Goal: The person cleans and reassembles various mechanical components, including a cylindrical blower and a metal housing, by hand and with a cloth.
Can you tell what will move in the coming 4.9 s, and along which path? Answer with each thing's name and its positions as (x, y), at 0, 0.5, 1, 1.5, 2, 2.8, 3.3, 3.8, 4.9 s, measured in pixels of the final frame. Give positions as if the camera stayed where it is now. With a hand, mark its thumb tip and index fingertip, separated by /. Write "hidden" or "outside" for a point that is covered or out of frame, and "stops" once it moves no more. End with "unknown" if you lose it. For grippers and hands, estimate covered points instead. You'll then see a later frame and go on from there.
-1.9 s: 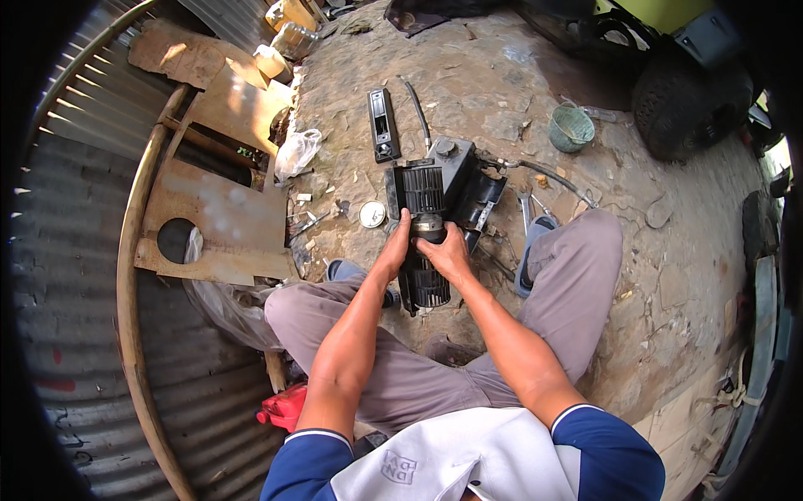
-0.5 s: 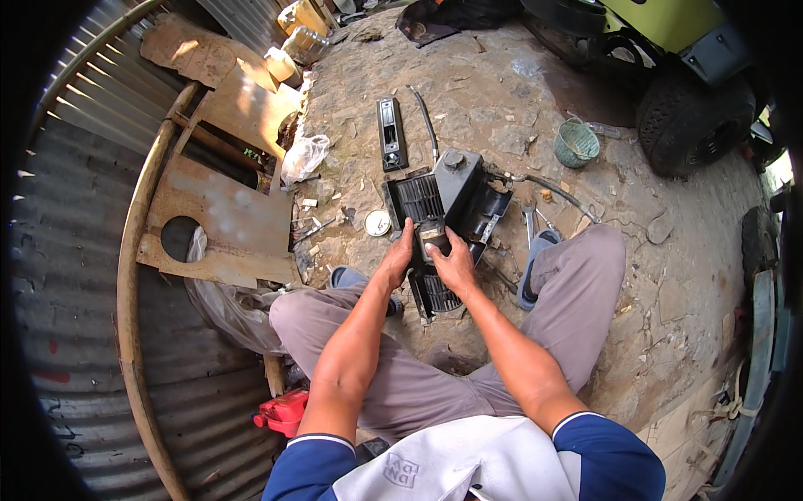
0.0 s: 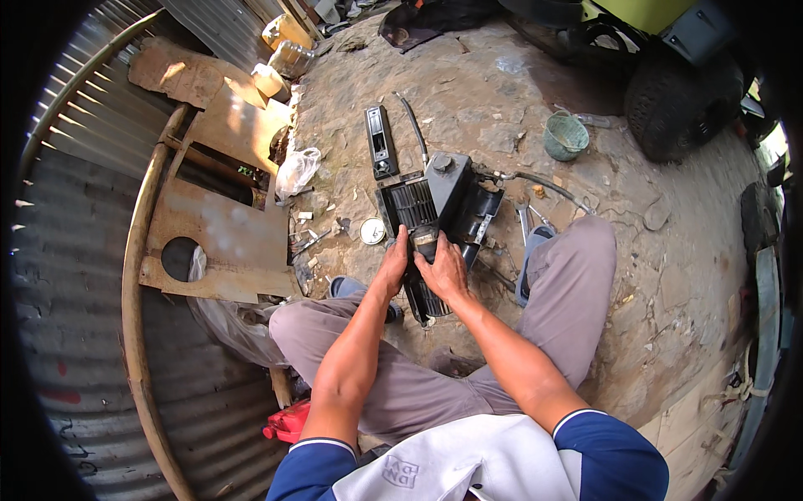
black twin-wheel blower with half casing: (420, 245) (421, 247) (421, 244) (405, 252) (411, 254) (426, 258) (430, 258) (427, 256) (418, 248)
left hand: (400, 224)/(424, 237) (397, 225)/(421, 239) (410, 232)/(423, 237) (388, 239)/(401, 239) (392, 236)/(408, 240) (428, 249)/(432, 248) (438, 256)/(439, 250) (434, 255)/(435, 249) (422, 267)/(424, 241)
right hand: (418, 256)/(442, 232) (419, 253)/(437, 236) (416, 253)/(440, 230) (451, 222)/(453, 222) (425, 242)/(432, 224) (429, 279)/(438, 229) (432, 275)/(440, 240) (430, 278)/(438, 240) (439, 258)/(448, 222)

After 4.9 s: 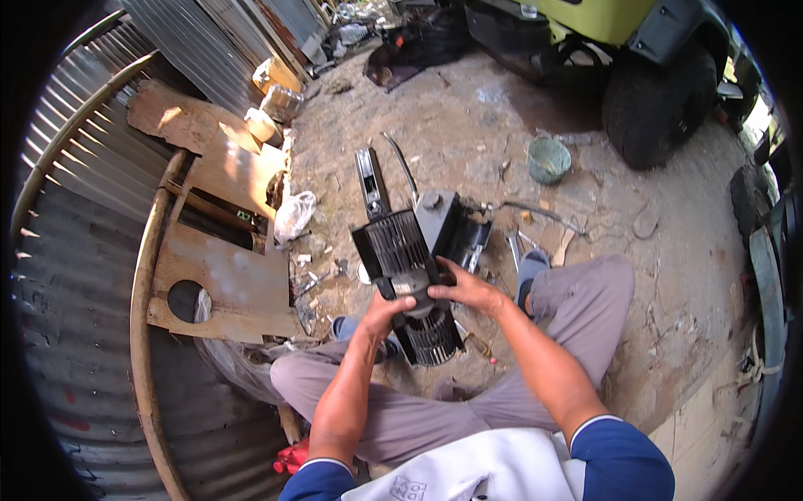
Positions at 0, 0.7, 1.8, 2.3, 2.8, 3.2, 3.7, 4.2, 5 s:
black twin-wheel blower with half casing: (409, 286) (405, 293) (407, 287) (424, 271) (433, 257) (451, 252) (458, 257) (457, 262) (457, 263)
left hand: (413, 303)/(414, 279) (392, 300)/(402, 281) (409, 279)/(408, 275) (433, 264)/(411, 276) (453, 239)/(423, 252) (476, 252)/(442, 246) (482, 263)/(452, 248) (482, 273)/(452, 254) (438, 305)/(432, 313)
right hand: (429, 294)/(436, 259) (416, 299)/(435, 257) (415, 291)/(428, 269) (427, 280)/(438, 267) (442, 259)/(445, 259) (455, 257)/(454, 257) (463, 266)/(453, 266) (462, 278)/(454, 279) (465, 261)/(469, 275)

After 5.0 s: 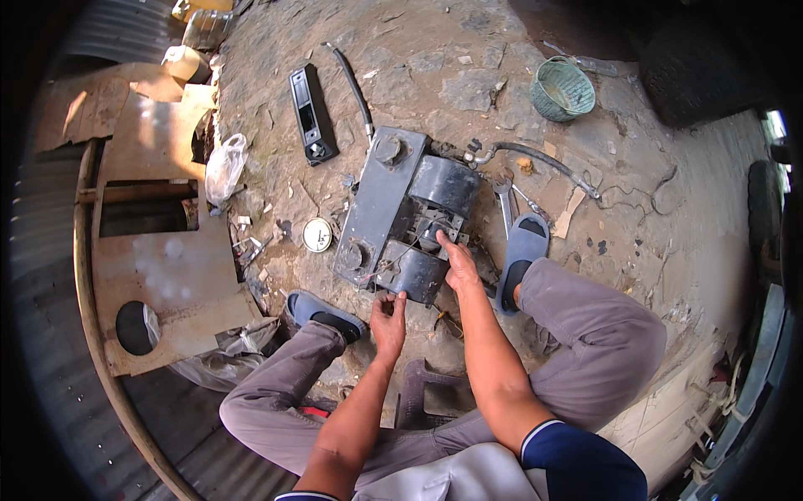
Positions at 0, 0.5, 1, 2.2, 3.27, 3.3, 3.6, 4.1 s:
left hand: (405, 292)/(399, 298) (400, 276)/(417, 273) (401, 276)/(416, 271) (410, 278)/(419, 274) (425, 282)/(423, 280) (426, 281)/(421, 279) (426, 278)/(419, 278) (424, 277)/(427, 280)
right hand: (441, 230)/(446, 236) (445, 230)/(446, 230) (440, 229)/(441, 229) (439, 223)/(449, 216) (445, 221)/(459, 215) (445, 222)/(459, 214) (441, 226)/(461, 219) (440, 221)/(458, 210)

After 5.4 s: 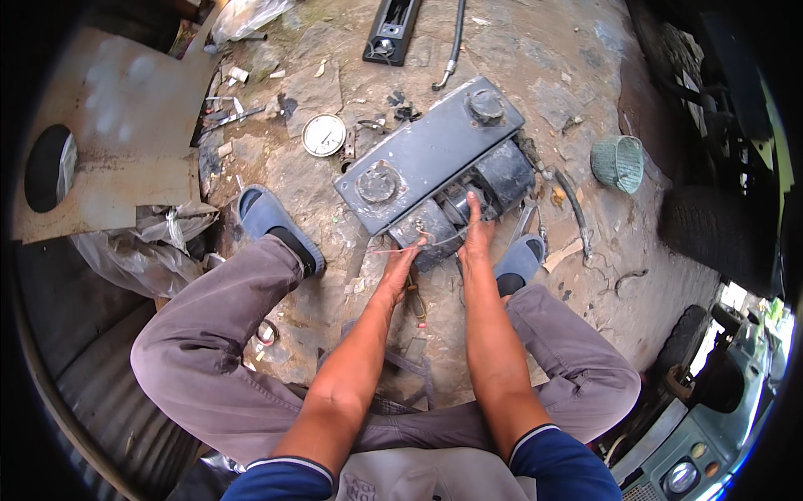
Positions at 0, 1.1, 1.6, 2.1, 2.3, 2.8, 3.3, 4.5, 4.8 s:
black twin-wheel blower with half casing: (463, 205) (441, 193) (433, 183) (423, 167) (429, 164) (432, 145) (426, 143) (425, 144) (432, 146)
gray metal housing with hose: (432, 153) (432, 153) (432, 153) (443, 158) (448, 164) (452, 166) (452, 163) (453, 162) (459, 165)
left hand: (420, 239)/(416, 232) (377, 204)/(388, 211) (392, 215)/(357, 239) (428, 181)/(408, 152) (439, 187)/(416, 153) (449, 167)/(430, 152) (445, 161)/(427, 141) (437, 161)/(413, 119) (446, 195)/(433, 143)
right hand: (470, 194)/(478, 193) (446, 198)/(446, 189) (435, 185)/(431, 177) (446, 194)/(432, 187) (452, 195)/(434, 183) (446, 177)/(428, 163) stops

